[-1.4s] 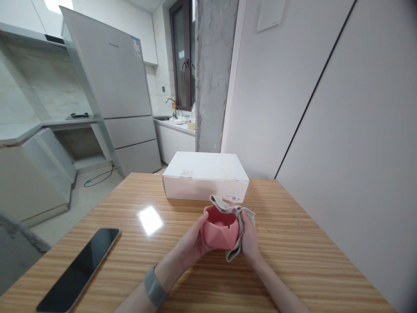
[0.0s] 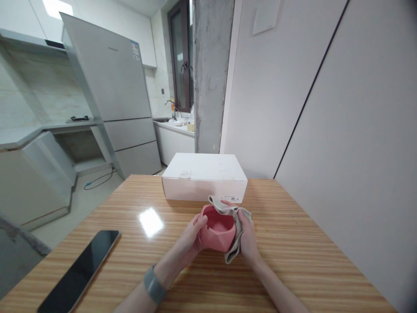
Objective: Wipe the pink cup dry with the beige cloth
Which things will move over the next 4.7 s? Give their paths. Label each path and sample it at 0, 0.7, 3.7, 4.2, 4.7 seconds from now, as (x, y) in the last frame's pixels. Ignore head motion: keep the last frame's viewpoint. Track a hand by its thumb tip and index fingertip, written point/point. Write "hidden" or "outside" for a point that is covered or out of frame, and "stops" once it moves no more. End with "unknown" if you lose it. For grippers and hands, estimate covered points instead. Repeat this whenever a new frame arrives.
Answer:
pink cup: (218, 229) (216, 232) (217, 220) (223, 220) (220, 223)
beige cloth: (235, 222) (233, 224) (237, 221) (242, 216) (239, 220)
left hand: (208, 216)/(215, 213) (202, 209)/(216, 214) (218, 230)/(205, 202) (212, 220)/(209, 205) (214, 225)/(206, 203)

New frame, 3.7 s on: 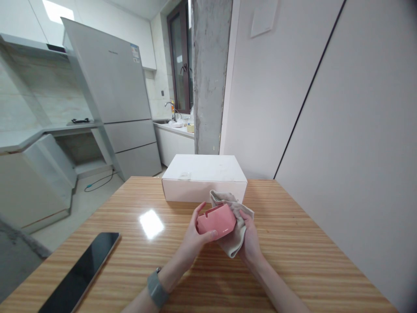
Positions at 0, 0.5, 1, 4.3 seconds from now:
left hand: (218, 232)/(205, 203) (212, 222)/(208, 206) (214, 226)/(206, 204) (214, 222)/(205, 211)
right hand: (237, 209)/(226, 205) (241, 210)/(234, 200) (237, 211)/(231, 201) (233, 217)/(225, 204)

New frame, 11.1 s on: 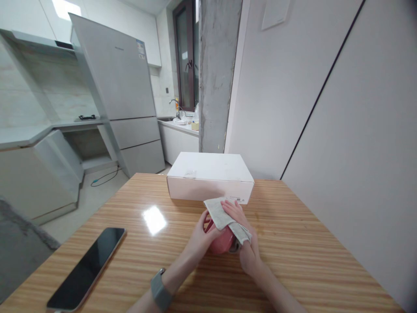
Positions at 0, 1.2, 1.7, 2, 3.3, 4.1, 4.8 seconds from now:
pink cup: (219, 236) (223, 222) (217, 216) (219, 219) (218, 225) (213, 218) (220, 222)
beige cloth: (225, 221) (240, 220) (234, 224) (239, 217) (235, 217) (231, 216) (239, 217)
left hand: (225, 227)/(217, 211) (229, 245)/(220, 211) (220, 223)/(206, 200) (227, 232)/(208, 200) (217, 217)/(205, 204) (218, 221)/(199, 198) (225, 231)/(211, 203)
right hand: (235, 228)/(223, 212) (243, 209)/(238, 200) (239, 207)/(227, 205) (241, 209)/(231, 208) (238, 213)/(234, 209) (235, 217)/(231, 212) (241, 210)/(234, 206)

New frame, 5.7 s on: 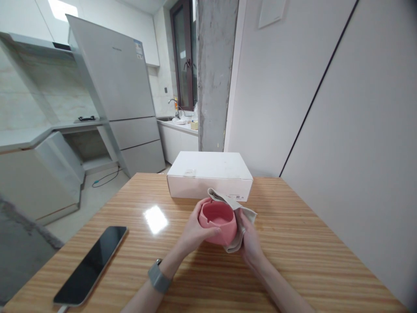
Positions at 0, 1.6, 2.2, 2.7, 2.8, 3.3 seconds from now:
pink cup: (218, 223) (212, 219) (208, 220) (204, 222) (204, 223) (219, 227)
beige cloth: (238, 216) (229, 215) (216, 218) (211, 221) (213, 219) (236, 216)
left hand: (221, 229)/(213, 199) (220, 221)/(204, 198) (220, 220)/(208, 204) (198, 206)/(214, 206) (195, 202)/(214, 204) (217, 216)/(217, 205)
right hand: (238, 207)/(229, 204) (233, 216)/(227, 206) (227, 230)/(217, 211) (221, 250)/(210, 221) (224, 241)/(214, 215) (238, 206)/(230, 204)

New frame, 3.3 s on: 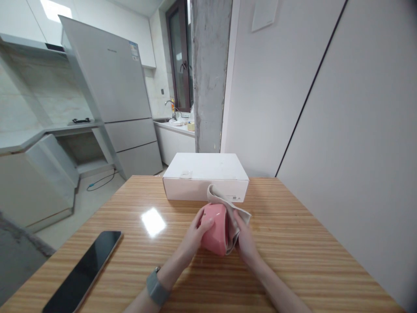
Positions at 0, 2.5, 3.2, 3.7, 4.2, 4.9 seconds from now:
pink cup: (215, 229) (211, 220) (210, 227) (206, 216) (216, 223) (213, 221)
beige cloth: (231, 217) (222, 214) (219, 217) (230, 213) (230, 209) (228, 214)
left hand: (213, 217)/(213, 206) (210, 217)/(204, 202) (204, 211)/(208, 202) (193, 207)/(204, 202) (224, 238)/(208, 201) (216, 224)/(203, 203)
right hand: (234, 206)/(226, 205) (228, 230)/(216, 219) (226, 235)/(215, 216) (235, 209)/(227, 208) (228, 208)/(214, 209) (226, 211)/(213, 217)

